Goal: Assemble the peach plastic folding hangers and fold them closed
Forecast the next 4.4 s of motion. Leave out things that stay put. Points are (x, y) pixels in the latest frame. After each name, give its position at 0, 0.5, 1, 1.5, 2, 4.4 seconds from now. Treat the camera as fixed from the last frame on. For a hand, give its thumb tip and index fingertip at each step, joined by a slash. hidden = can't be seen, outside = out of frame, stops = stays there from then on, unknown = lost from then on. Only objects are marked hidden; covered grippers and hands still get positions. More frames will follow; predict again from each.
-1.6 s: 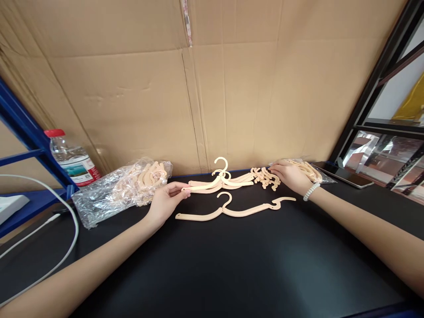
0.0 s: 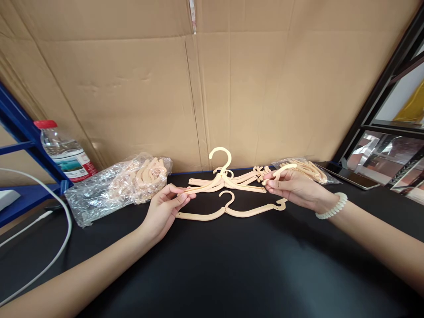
peach plastic folding hanger: (223, 180) (224, 181) (224, 182) (224, 183) (224, 181) (229, 208)
small peach plastic hook piece: (280, 172) (274, 175) (272, 176) (271, 177) (273, 174) (285, 201)
left hand: (191, 195)/(181, 197) (192, 195)/(181, 197) (192, 196)/(181, 197) (193, 196)/(181, 198) (193, 195)/(181, 198) (197, 227)/(201, 222)
right hand: (267, 183)/(267, 180) (268, 185)/(275, 188) (268, 187)/(274, 188) (267, 188)/(273, 189) (264, 188)/(270, 188) (285, 217)/(277, 205)

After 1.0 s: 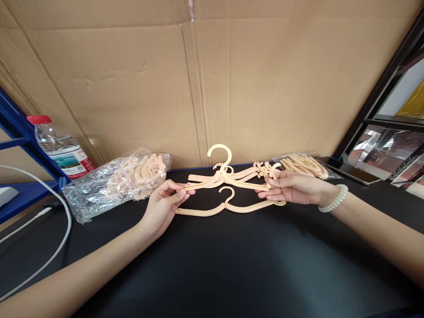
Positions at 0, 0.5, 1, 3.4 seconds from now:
peach plastic folding hanger: (223, 178) (224, 179) (224, 177) (228, 204)
small peach plastic hook piece: (272, 171) (271, 172) (273, 170) (285, 197)
left hand: (191, 192)/(179, 194) (191, 192)/(180, 194) (192, 192)/(180, 194) (196, 223)/(200, 218)
right hand: (268, 182)/(274, 184) (267, 184)/(273, 184) (264, 183)/(270, 184) (285, 213)/(277, 200)

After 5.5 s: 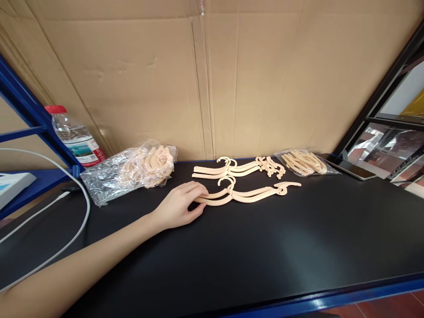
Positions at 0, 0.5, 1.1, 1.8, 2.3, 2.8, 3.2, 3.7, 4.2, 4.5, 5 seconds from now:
peach plastic folding hanger: (227, 173) (227, 173) (227, 173) (227, 173) (227, 173) (227, 173) (228, 174) (227, 174) (227, 164) (231, 164) (225, 163)
small peach plastic hook piece: hidden hidden hidden hidden hidden hidden (268, 157) (266, 153) (280, 144) (291, 147) (287, 152)
left hand: (203, 203)/(208, 200) (204, 203)/(208, 200) (204, 203)/(208, 200) (196, 183)/(199, 182) (196, 181)/(202, 180) (197, 181)/(202, 177) (196, 180)/(199, 174) (199, 180)/(197, 180) (197, 176)/(192, 176) (198, 179)/(192, 179) (195, 178)/(187, 180)

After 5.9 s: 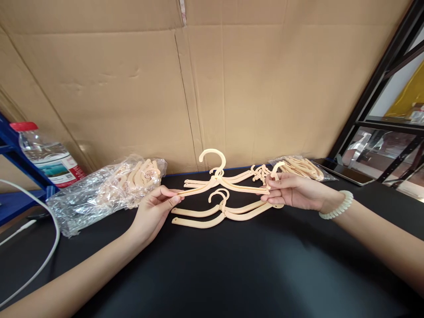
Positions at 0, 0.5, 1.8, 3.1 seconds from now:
peach plastic folding hanger: (217, 179) (218, 179) (214, 172) (222, 205)
small peach plastic hook piece: (275, 170) (275, 171) (280, 164) (281, 200)
left hand: (183, 197)/(173, 201) (183, 197)/(173, 200) (182, 195)/(177, 195) (180, 225)/(177, 230)
right hand: (268, 183)/(273, 184) (267, 186)/(271, 185) (263, 180)/(265, 179) (283, 195)/(285, 199)

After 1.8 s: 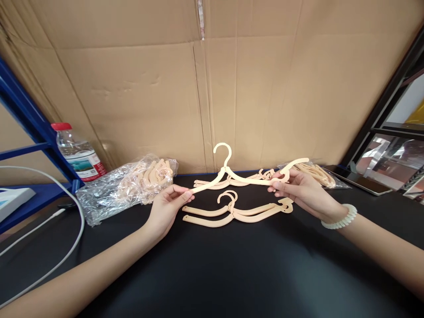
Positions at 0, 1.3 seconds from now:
peach plastic folding hanger: (225, 173) (230, 206)
small peach plastic hook piece: (290, 168) (289, 204)
left hand: (194, 193)/(189, 193) (191, 221)/(188, 226)
right hand: (273, 183)/(275, 182) (291, 199)/(294, 203)

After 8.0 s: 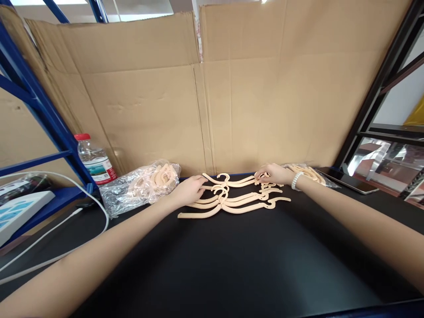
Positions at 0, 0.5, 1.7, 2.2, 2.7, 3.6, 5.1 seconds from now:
peach plastic folding hanger: (225, 184) (226, 181) (220, 189) (220, 190) (220, 191) (222, 195) (224, 205)
small peach plastic hook piece: hidden (259, 177) (264, 170) (276, 182) (270, 187) (268, 190) (275, 201)
left hand: (204, 187)/(210, 182) (214, 184)/(214, 180) (201, 208)/(203, 204) (202, 207)/(207, 202) (201, 207)/(207, 202) (201, 207)/(208, 204) (198, 215)/(206, 218)
right hand: (259, 179)/(256, 180) (255, 182)/(257, 180) (265, 185)/(266, 184) (266, 190)/(270, 193) (268, 193)/(267, 195) (265, 199)/(272, 200) (278, 200)/(277, 200)

